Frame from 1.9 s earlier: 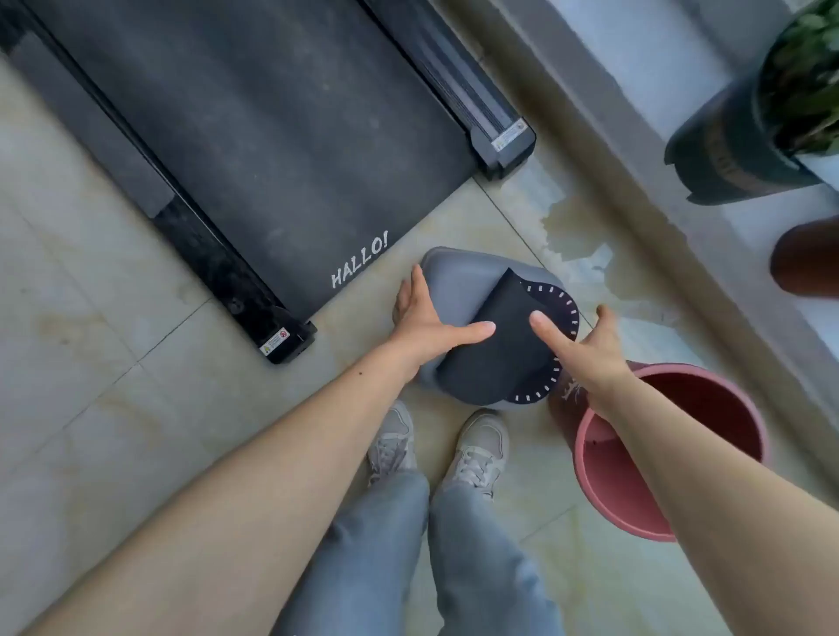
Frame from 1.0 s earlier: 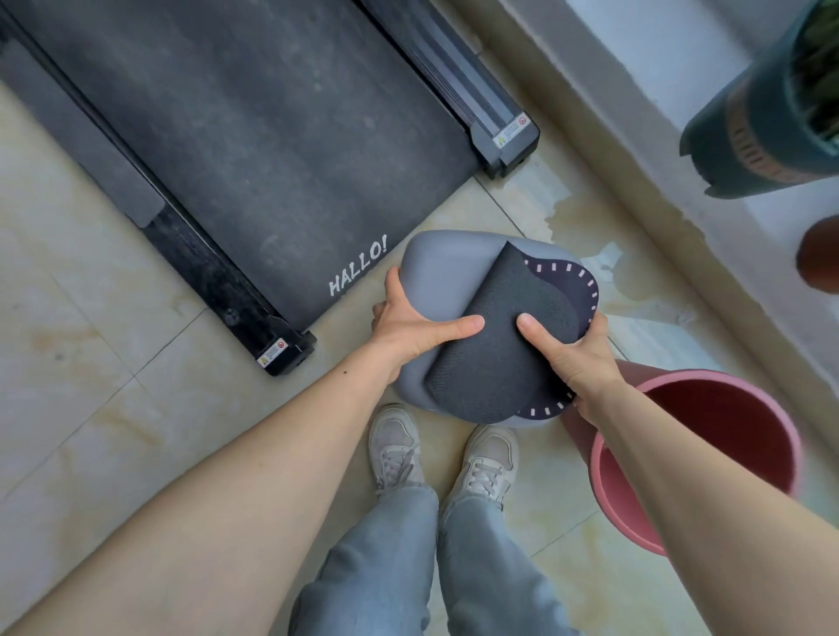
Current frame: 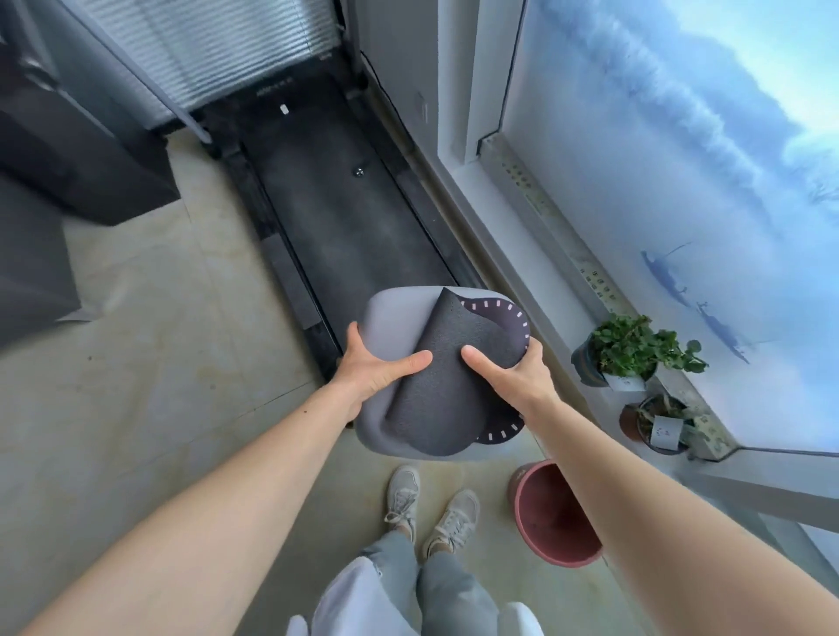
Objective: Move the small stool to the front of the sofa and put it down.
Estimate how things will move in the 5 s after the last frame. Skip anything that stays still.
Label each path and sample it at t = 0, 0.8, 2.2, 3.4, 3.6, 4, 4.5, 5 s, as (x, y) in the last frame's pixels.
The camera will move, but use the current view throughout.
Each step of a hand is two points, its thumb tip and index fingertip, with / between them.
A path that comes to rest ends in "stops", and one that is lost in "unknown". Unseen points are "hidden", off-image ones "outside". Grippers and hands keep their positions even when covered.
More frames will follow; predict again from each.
small gray plastic stool: (435, 371) (194, 425) outside outside outside outside outside outside
folded dark mouse pad: (452, 374) (217, 414) outside outside outside outside outside outside
left hand: (434, 355)/(369, 317) (138, 420)/(94, 399) outside outside outside outside outside outside
right hand: (465, 347)/(513, 335) (187, 389)/(289, 330) outside outside outside outside outside outside

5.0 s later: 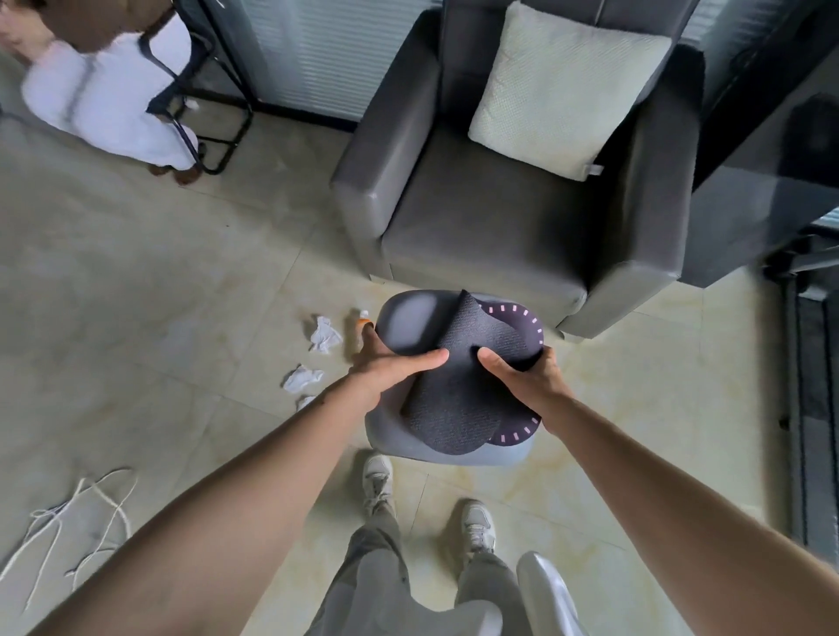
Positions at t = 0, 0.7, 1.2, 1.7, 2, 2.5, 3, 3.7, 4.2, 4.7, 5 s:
small gray plastic stool: (448, 378) (439, 358) (453, 364) (458, 362) stops
folded dark mouse pad: (468, 375) (461, 360) (468, 366) (470, 362) (469, 353) (474, 343) stops
left hand: (450, 351)/(383, 327) (442, 313)/(400, 296) (457, 325)/(427, 319) (463, 334)/(441, 319) (461, 334)/(440, 315) (457, 334)/(438, 314) (450, 335)/(433, 321) (452, 339)/(429, 327) stops
right hand: (479, 349)/(520, 350) (469, 325)/(497, 334) (476, 335)/(495, 341) (476, 346)/(487, 348) (472, 344)/(485, 346) (475, 342)/(479, 347) (470, 353)/(474, 360) stops

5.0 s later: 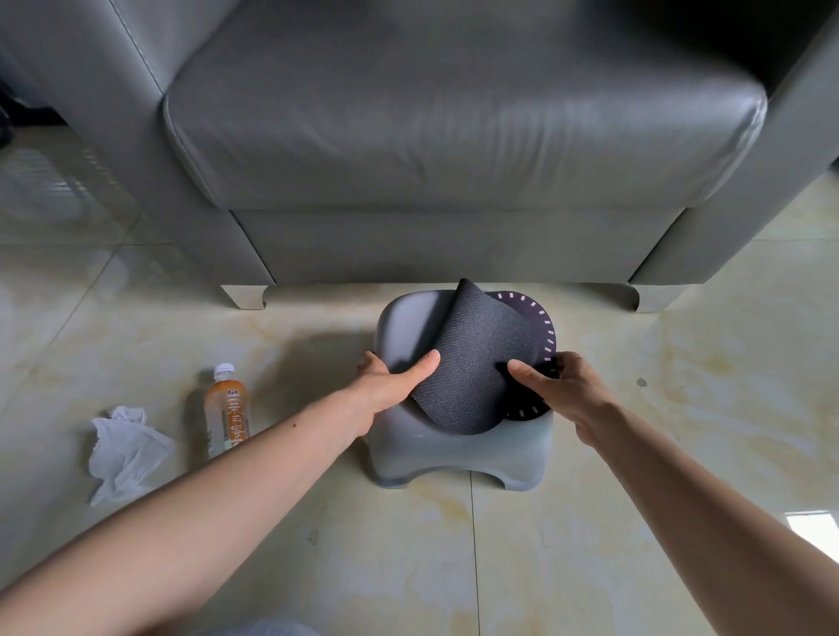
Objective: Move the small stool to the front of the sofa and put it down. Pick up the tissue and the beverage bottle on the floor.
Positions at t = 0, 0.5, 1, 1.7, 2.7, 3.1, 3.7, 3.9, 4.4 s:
small gray plastic stool: (456, 401) (441, 376) stops
orange beverage bottle: (227, 412) (227, 412) (227, 412) (227, 412) (227, 412) (227, 412) (228, 437) (236, 433) (238, 432)
crumpled white tissues: (128, 454) (128, 454) (128, 454) (128, 454) (77, 601) (105, 585) (131, 480) (140, 472) (148, 472)
left hand: (438, 349)/(371, 352) (413, 324)/(363, 322) (307, 335)/(271, 332) (50, 521)/outside (109, 550)/(74, 560) (97, 508)/(106, 526) (123, 420)/(117, 417) (131, 421)/(128, 426) (151, 424)/(138, 437)
right hand: (507, 362)/(515, 373) (510, 318)/(552, 316) (388, 273)/(415, 259) (171, 399)/(201, 372) (190, 434)/(221, 410) (207, 420)/(231, 402) (201, 437)/(221, 380) (207, 434)/(223, 379) (207, 432)/(225, 377)

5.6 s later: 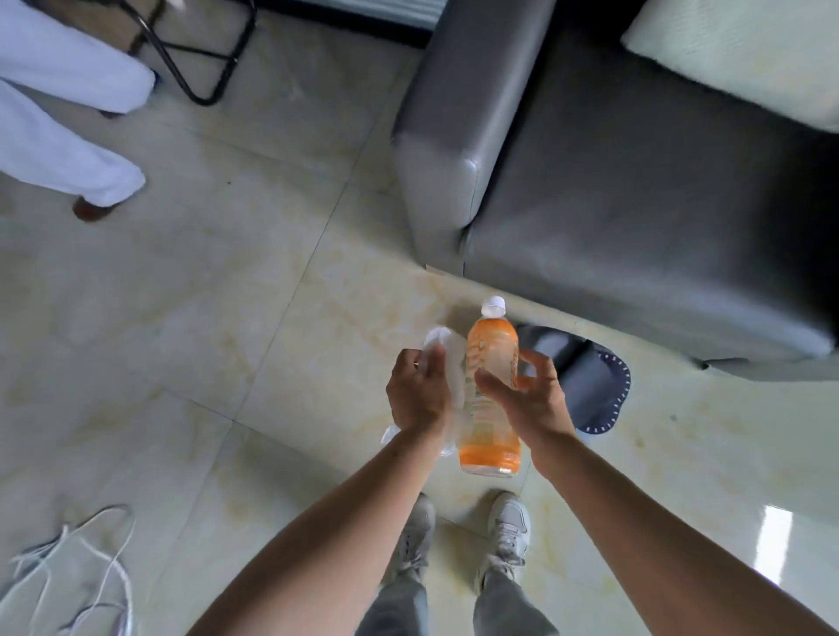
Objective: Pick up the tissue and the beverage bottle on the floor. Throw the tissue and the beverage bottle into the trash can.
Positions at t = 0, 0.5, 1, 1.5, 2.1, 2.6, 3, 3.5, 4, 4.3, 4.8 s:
orange beverage bottle: (492, 391) (693, 501) outside hidden hidden hidden hidden hidden hidden hidden hidden
crumpled white tissues: (443, 380) (610, 468) outside hidden hidden hidden hidden hidden hidden hidden hidden
left hand: (431, 338)/(432, 368) (581, 352)/(555, 394) outside unknown
right hand: (476, 372)/(511, 351) (694, 474)/(749, 433) unknown

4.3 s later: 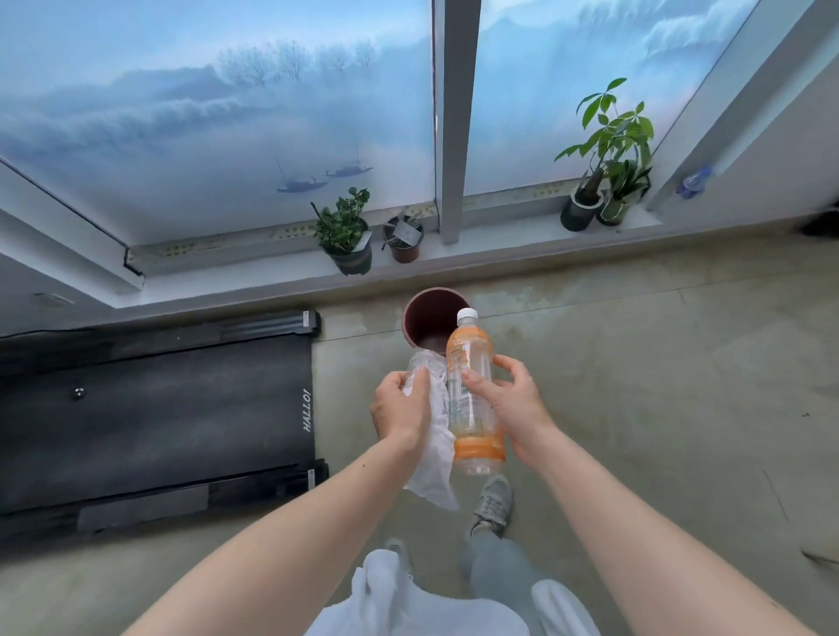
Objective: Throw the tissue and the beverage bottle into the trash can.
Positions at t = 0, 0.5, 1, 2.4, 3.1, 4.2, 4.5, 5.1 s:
orange beverage bottle: (473, 395) (477, 281) (456, 261) (452, 311) (437, 299) (437, 299) (437, 299) hidden
crumpled white tissues: (434, 433) (450, 329) (443, 308) (440, 336) (434, 331) stops
left hand: (418, 366)/(420, 382) (426, 282)/(430, 294) (418, 272)/(423, 280) (415, 314)/(420, 327) (416, 308)/(426, 317) (422, 279)/(428, 288) (414, 270)/(428, 274) (364, 318)/(377, 316)
right hand: (459, 374)/(485, 357) (462, 275)/(478, 269) (446, 259)/(457, 259) (444, 309)/(452, 314) (446, 296)/(456, 304) (449, 265)/(454, 272) (440, 257)/(440, 262) (389, 296)/(393, 295)

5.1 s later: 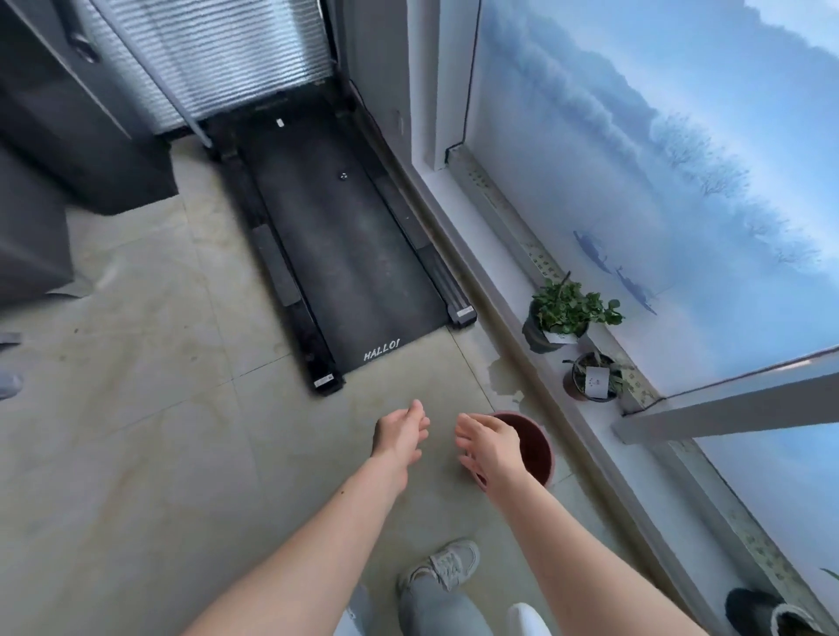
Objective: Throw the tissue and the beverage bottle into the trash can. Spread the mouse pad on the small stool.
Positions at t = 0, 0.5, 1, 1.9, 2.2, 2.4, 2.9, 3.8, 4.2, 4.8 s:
left hand: (421, 402)/(432, 414) (222, 409)/(234, 422) (63, 413)/(93, 418) outside outside outside outside outside outside outside
right hand: (459, 419)/(460, 423) (278, 408)/(284, 409) (120, 392)/(136, 393) outside outside outside outside outside outside outside

